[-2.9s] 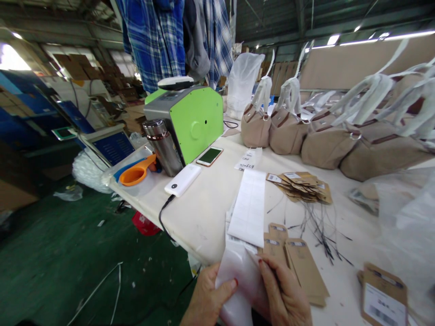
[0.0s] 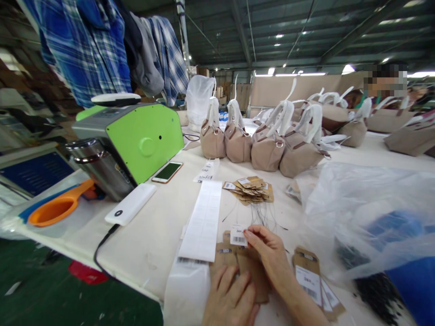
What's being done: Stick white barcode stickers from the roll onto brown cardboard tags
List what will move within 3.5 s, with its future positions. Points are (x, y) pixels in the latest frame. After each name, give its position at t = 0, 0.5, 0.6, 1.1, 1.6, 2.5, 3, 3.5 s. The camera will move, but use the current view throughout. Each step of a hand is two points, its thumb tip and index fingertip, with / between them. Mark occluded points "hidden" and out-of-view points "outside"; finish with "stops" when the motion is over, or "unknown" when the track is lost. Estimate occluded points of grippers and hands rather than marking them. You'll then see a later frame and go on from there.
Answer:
white barcode sticker: (239, 235) (238, 240) (238, 242) (257, 251) (253, 276) stops
left hand: (257, 300)/(255, 286) (249, 295)/(250, 287) (249, 295)/(249, 287) (249, 295)/(250, 289) (242, 292)/(247, 292) (240, 288)/(246, 292) (243, 290)/(245, 290) (247, 290)/(250, 285)
right hand: (246, 231)/(246, 237) (245, 238)/(245, 244) (245, 240)/(245, 246) (263, 247)/(263, 253) (256, 264)/(261, 282) (253, 266)/(256, 283) stops

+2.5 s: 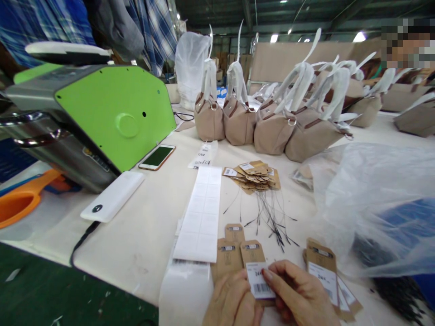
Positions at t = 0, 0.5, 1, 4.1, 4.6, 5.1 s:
white barcode sticker: (260, 280) (260, 279) (258, 277) (325, 313) (335, 300) (335, 300)
brown cardboard tag: (255, 262) (255, 262) (255, 262) (319, 296) (311, 269) (311, 269)
left hand: (247, 295)/(255, 297) (251, 296)/(253, 294) (256, 295)/(258, 287) unknown
right hand: (263, 268)/(264, 284) (263, 270)/(263, 285) (261, 270)/(266, 283) (332, 273)/(327, 271) (292, 302)/(284, 274) (270, 274)/(270, 257)

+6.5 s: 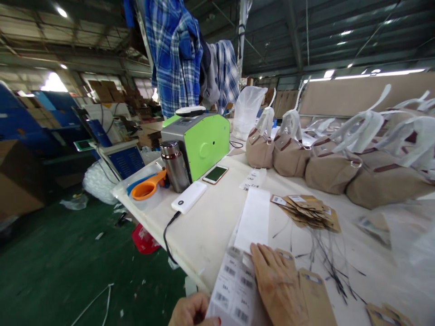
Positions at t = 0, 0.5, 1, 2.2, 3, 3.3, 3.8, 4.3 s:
white barcode sticker strip: (245, 246) (244, 248) (245, 240) (244, 233) (247, 231) stops
right hand: (268, 264)/(252, 248) (273, 266)/(255, 256) (266, 251)/(259, 251) (268, 257)/(252, 250) (258, 245)/(252, 247) (260, 244)/(254, 247) (257, 235)/(256, 241) (258, 232)/(256, 237)

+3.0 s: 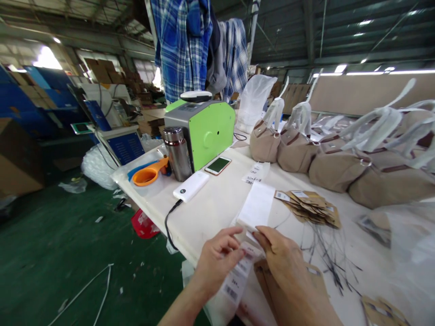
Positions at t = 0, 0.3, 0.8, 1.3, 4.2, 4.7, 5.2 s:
white barcode sticker strip: (250, 222) (252, 219) (251, 220) (250, 220) (258, 197) (262, 192) (262, 203)
left hand: (241, 251)/(239, 260) (250, 250)/(255, 252) (247, 250)/(254, 252) (245, 250)/(252, 254) unknown
right hand: (260, 236)/(253, 238) (262, 235)/(255, 238) (260, 227)/(257, 232) (260, 224)/(257, 228) (261, 183)/(255, 171) (274, 183)/(268, 176) (276, 201)/(269, 199)

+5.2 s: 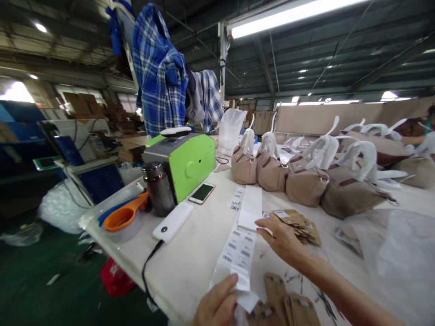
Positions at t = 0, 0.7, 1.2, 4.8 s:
white barcode sticker strip: (245, 234) (239, 254) stops
right hand: (258, 230)/(252, 227) outside/(266, 318) outside outside

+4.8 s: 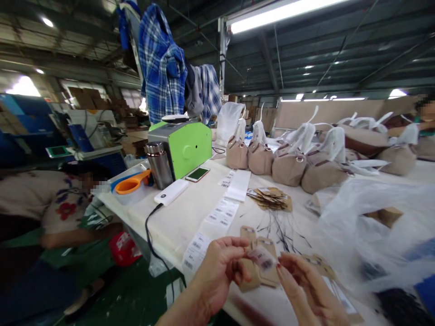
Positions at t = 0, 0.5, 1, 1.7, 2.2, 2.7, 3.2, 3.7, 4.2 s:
white barcode sticker: (262, 258) (262, 265) (260, 274) (287, 271) (275, 258) (275, 253) (268, 256) stops
left hand: (247, 250)/(249, 243) (253, 259)/(252, 254) (250, 254)/(248, 252) (242, 269)/(252, 262) (257, 269)/(265, 265) (257, 276)/(264, 266) (256, 266)/(262, 265) stops
right hand: (276, 274)/(282, 259) (271, 271)/(273, 264) (270, 282)/(268, 289) (294, 268)/(294, 271) (278, 254)/(281, 260) (277, 251)/(280, 257) (270, 252)/(274, 262) stops

